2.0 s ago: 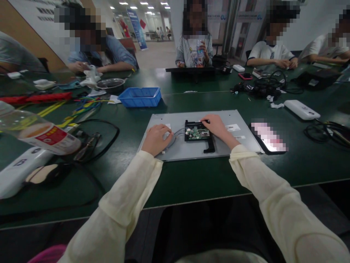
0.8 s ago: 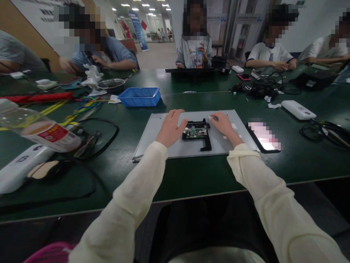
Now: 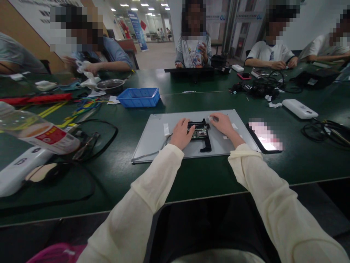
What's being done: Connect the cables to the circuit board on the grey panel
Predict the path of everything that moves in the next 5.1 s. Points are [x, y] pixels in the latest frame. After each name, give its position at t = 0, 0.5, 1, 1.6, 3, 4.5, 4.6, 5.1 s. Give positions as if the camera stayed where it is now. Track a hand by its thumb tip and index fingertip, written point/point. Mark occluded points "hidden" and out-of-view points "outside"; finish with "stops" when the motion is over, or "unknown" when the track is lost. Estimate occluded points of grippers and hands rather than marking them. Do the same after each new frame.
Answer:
short white tape piece: hidden hidden hidden hidden hidden [216, 127] [213, 128] [211, 134]
small white tape piece: [211, 118] [210, 119] [204, 114] [201, 121] hidden [200, 121] stops
left hand: [193, 126]/[191, 121] [194, 126]/[192, 122] [194, 125]/[191, 121] [195, 127]/[192, 122] [195, 126]/[192, 122] [195, 126]/[195, 121] [197, 127]/[199, 121] [207, 139]/[212, 135]
right hand: [211, 120]/[209, 117] [211, 119]/[210, 120] [207, 116]/[203, 116] [201, 122]/[197, 122] [200, 121]/[198, 122] [219, 127]/[216, 126] [215, 127]/[211, 128] [213, 134]/[209, 133]

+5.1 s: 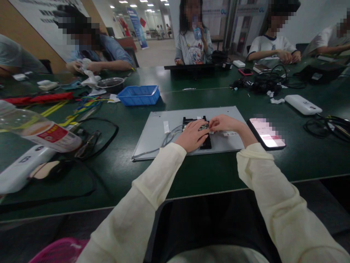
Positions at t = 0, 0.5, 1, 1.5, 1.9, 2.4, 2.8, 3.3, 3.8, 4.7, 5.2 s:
long white tape strip: [166, 126] [166, 126] [166, 126] [166, 126] [166, 126] [165, 125] [167, 133] [169, 137] [170, 135] [172, 138] [172, 138]
left hand: [206, 136]/[211, 132] [207, 136]/[211, 133] [208, 137]/[210, 133] [199, 132]/[202, 124] [160, 119]/[160, 115] [169, 128]/[170, 119] [163, 127]/[167, 125] [167, 129]/[170, 127] [168, 129]/[171, 127] [173, 131]/[172, 131] [174, 133]/[172, 133]
right hand: [212, 131]/[209, 130] [214, 131]/[211, 131] [213, 131]/[209, 130] [211, 127]/[211, 129] [210, 117]/[211, 127] [210, 115]/[212, 127] [214, 108]/[214, 116] [176, 145]/[170, 139] [172, 154]/[168, 148] stops

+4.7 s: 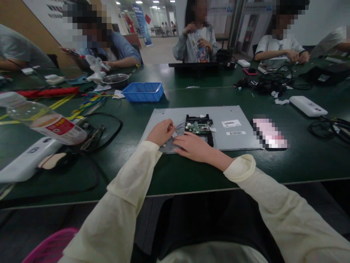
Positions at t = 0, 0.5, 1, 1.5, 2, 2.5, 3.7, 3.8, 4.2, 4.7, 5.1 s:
left hand: [175, 127]/[174, 128] [177, 130]/[175, 130] [177, 132]/[174, 131] [177, 132]/[175, 131] [176, 132]/[175, 130] [176, 131]/[176, 130] [171, 128]/[172, 117] [170, 128]/[170, 117] [167, 124]/[167, 115] [171, 124]/[170, 119] [167, 125]/[171, 124]
right hand: [175, 151]/[172, 146] [176, 151]/[173, 146] [176, 151]/[173, 146] [176, 151]/[173, 146] [176, 149]/[173, 145] [176, 150]/[172, 145] [177, 150]/[178, 152] [177, 150]/[178, 152] [177, 148]/[175, 150] [184, 139]/[178, 138] [213, 118]/[207, 117]

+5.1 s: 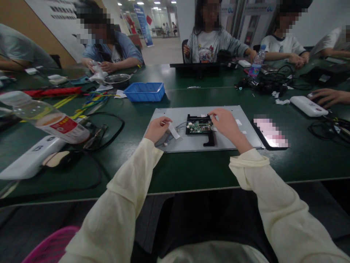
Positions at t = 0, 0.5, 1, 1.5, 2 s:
long white tape strip: [174, 131] [166, 126] [168, 128] [168, 128] hidden
short white tape piece: [214, 129] [213, 128] [218, 125] [224, 119] hidden
left hand: [168, 124]/[172, 123] [160, 122]/[160, 115] [163, 122]/[164, 115] [164, 122]/[164, 115] [173, 124]/[171, 116]
right hand: [214, 117]/[208, 116] [214, 129]/[213, 127] [221, 123]/[220, 124] [224, 118]/[222, 117] [216, 123]/[215, 117]

